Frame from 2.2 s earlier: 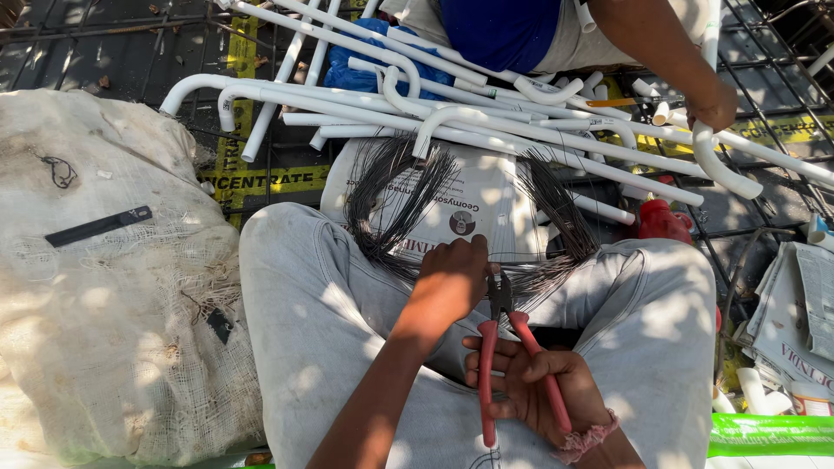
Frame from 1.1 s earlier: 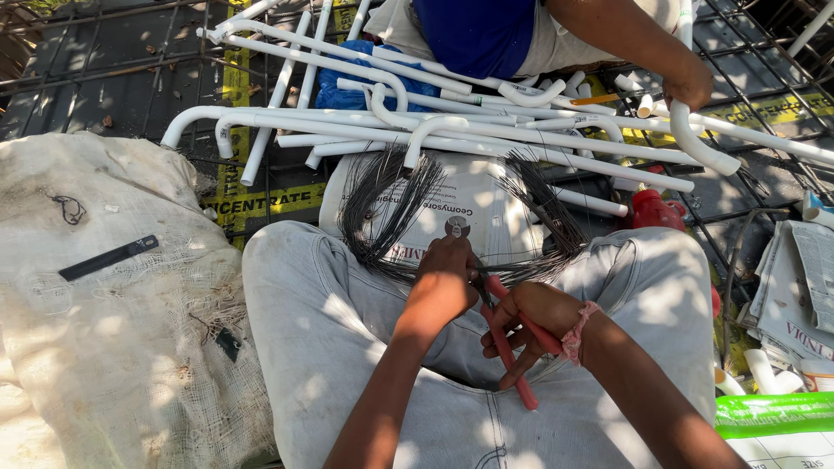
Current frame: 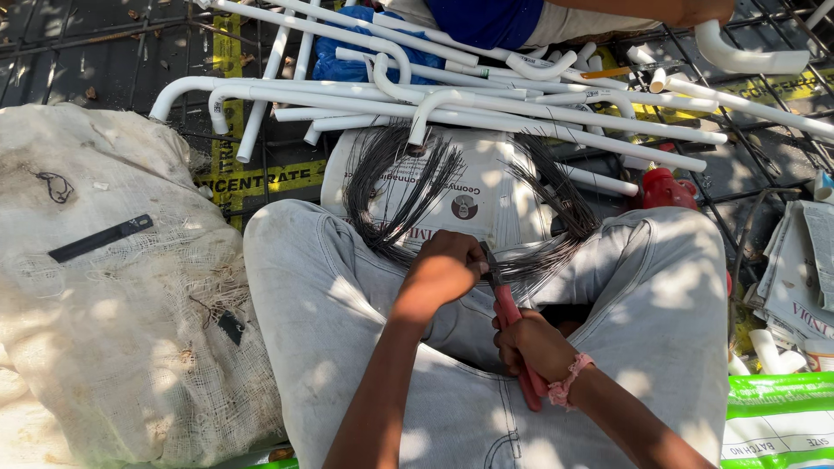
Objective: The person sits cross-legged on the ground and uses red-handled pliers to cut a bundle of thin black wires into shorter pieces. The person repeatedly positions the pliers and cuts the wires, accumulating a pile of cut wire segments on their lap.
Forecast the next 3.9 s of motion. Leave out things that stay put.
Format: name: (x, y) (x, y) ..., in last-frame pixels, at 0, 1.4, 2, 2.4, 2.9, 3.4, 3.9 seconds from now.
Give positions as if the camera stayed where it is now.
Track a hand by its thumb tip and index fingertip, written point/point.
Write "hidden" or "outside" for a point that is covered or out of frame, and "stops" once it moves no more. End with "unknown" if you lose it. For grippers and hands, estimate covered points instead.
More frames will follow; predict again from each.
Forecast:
left hand: (485, 266)/(479, 260) (474, 269)/(475, 265) (477, 275)/(474, 266) (475, 283)/(480, 276) (474, 280)/(477, 276) (486, 273)/(481, 267) (482, 275)/(479, 269)
right hand: (500, 342)/(491, 330) (517, 320)/(509, 321) (503, 315)/(499, 320) (498, 329)/(505, 350) (511, 350)/(494, 339) (503, 343)/(499, 336) (520, 344)/(506, 342)

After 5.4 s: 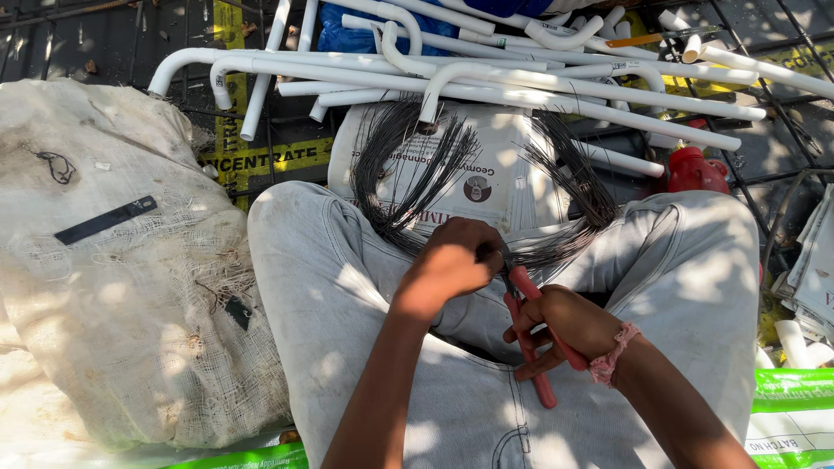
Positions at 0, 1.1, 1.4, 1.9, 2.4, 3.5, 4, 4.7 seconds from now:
bundle of thin black wires: (485, 251) (484, 264) (485, 269) (482, 268) stops
left hand: (496, 258)/(496, 248) (496, 273)/(490, 266) (500, 278)/(493, 272) (497, 277)/(495, 272) (500, 266)/(495, 258) (497, 266)/(497, 255) (492, 259)/(488, 247) (494, 263)/(494, 256)
right hand: (518, 314)/(520, 334) (517, 322)/(517, 326) (529, 347)/(522, 347) (530, 350)/(520, 348) (538, 356)/(524, 346) (512, 330)/(520, 330) (515, 317)/(513, 319) (512, 318)/(520, 319)

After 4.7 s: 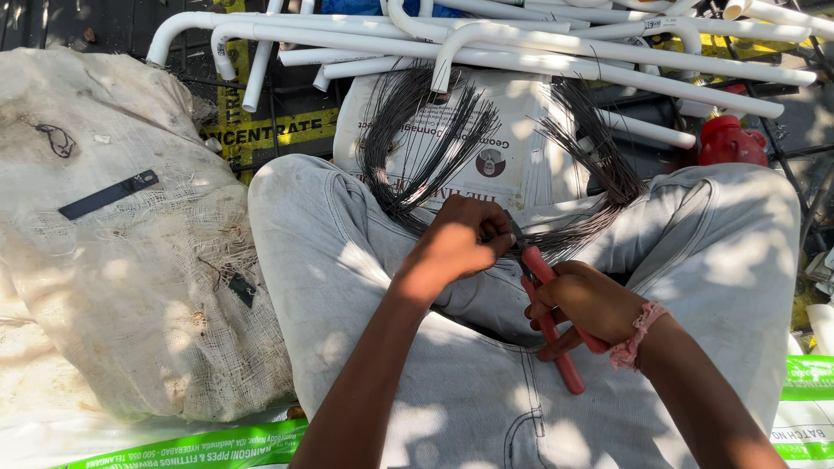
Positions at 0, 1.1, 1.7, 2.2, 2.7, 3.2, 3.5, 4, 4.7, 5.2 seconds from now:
red-handled pliers: (543, 287) (542, 301) (545, 292) (552, 283) (546, 277) (535, 282) (534, 280) (537, 281) (538, 296) (534, 307)
left hand: (509, 241)/(510, 233) (507, 258)/(506, 250) (512, 247)/(509, 240) (503, 251)/(501, 243) (504, 239)/(503, 226) (511, 234)/(505, 232) (517, 235)/(513, 231) (513, 241)/(512, 235) (511, 256)/(504, 253) (502, 263)/(497, 262)
right hand: (529, 299)/(537, 300) (538, 331)/(527, 322) (556, 325)/(527, 310) (555, 318)/(549, 313) (536, 292)/(547, 304) (515, 294)/(519, 296) (520, 289)/(522, 293) (529, 304)/(538, 314) (525, 315)/(526, 315) (535, 339)/(527, 338)

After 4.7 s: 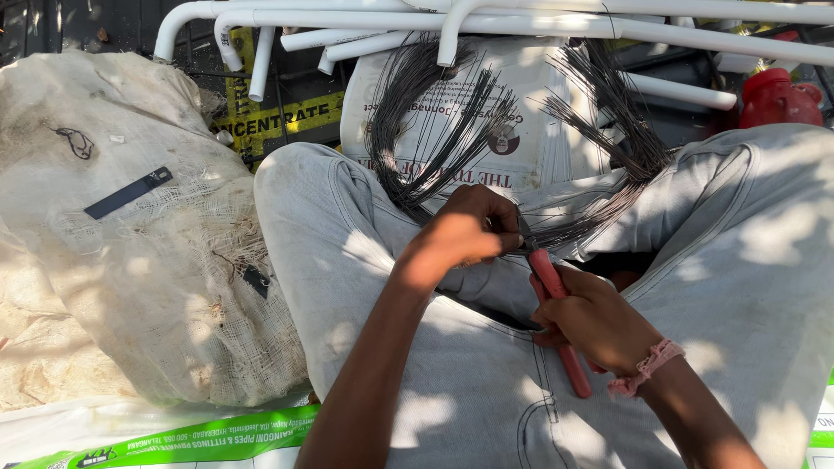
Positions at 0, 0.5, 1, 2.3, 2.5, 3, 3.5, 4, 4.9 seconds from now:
red-handled pliers: (549, 284) (545, 294) (546, 289) (531, 277) (530, 273) (537, 273) (535, 272) (534, 273) (533, 260)
bundle of thin black wires: (511, 229) (500, 235) (493, 234) (489, 225) (489, 225) (497, 221) (496, 222) (495, 223) (503, 215)
left hand: (517, 242)/(510, 239) (509, 250)/(504, 248) (506, 244)/(502, 240) (496, 239)/(497, 226) (497, 233)/(500, 223) (502, 233)/(498, 233) (502, 231)/(495, 225) (502, 235)/(496, 226) (509, 217)/(502, 214)
right hand: (534, 305)/(537, 303) (546, 329)/(539, 327) (544, 326)/(537, 319) (535, 316)/(519, 294) (541, 306)/(519, 284) (529, 296)/(526, 293) (527, 301)/(518, 281) (526, 301)/(522, 289) (538, 288)/(527, 266)

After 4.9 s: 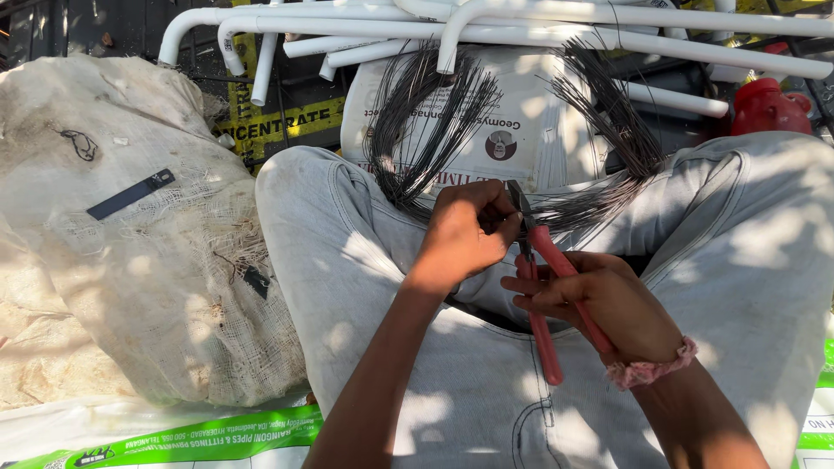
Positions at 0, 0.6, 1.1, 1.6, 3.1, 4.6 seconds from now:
red-handled pliers: (538, 263) (550, 258) (548, 265) (542, 276) (549, 283) (537, 272)
left hand: (515, 220)/(508, 217) (515, 216)/(512, 213) (518, 222)/(511, 222) (514, 241)/(510, 232) (508, 240)/(510, 233) (505, 231)/(502, 229)
right hand: (544, 291)/(532, 269) (546, 291)/(549, 291) (548, 302)/(532, 273) (550, 322)/(533, 284) (559, 318)/(541, 311) (524, 308)/(515, 283)

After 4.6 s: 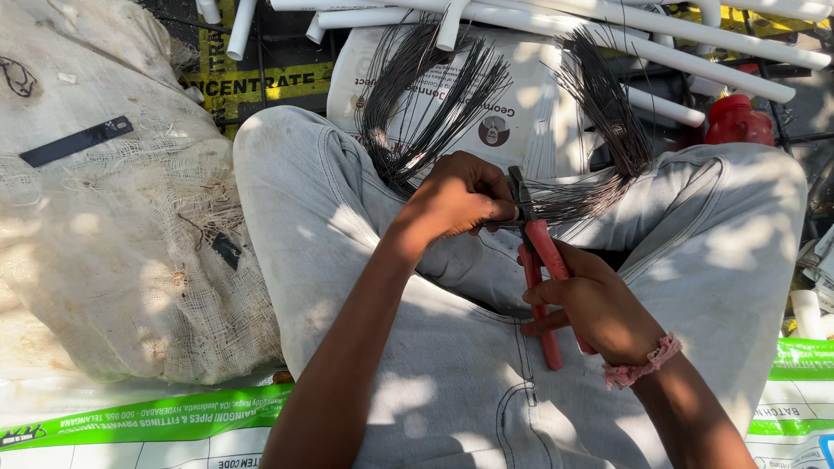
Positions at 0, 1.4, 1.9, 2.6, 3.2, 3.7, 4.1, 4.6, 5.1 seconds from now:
red-handled pliers: (540, 254) (535, 273) (540, 283) (540, 272) (546, 261) (539, 251) (537, 243) stops
bundle of thin black wires: (500, 199) (500, 216) (497, 222) (493, 216) (502, 209) (501, 206) (504, 200) stops
left hand: (510, 213)/(507, 211) (503, 234)/(499, 236) (498, 240)/(492, 239) (504, 231)/(506, 227) (509, 224)/(506, 216) (509, 209)/(504, 210) (515, 206)/(512, 206) (510, 212)/(507, 213) (510, 203)/(504, 213)
right hand: (525, 287)/(516, 264) (551, 310)/(528, 301) (541, 315)/(516, 291) (547, 310)/(526, 299) (551, 289)/(535, 287) (529, 281)/(521, 260) (536, 270)/(526, 245) (528, 276)/(530, 251) (534, 281)/(523, 251)

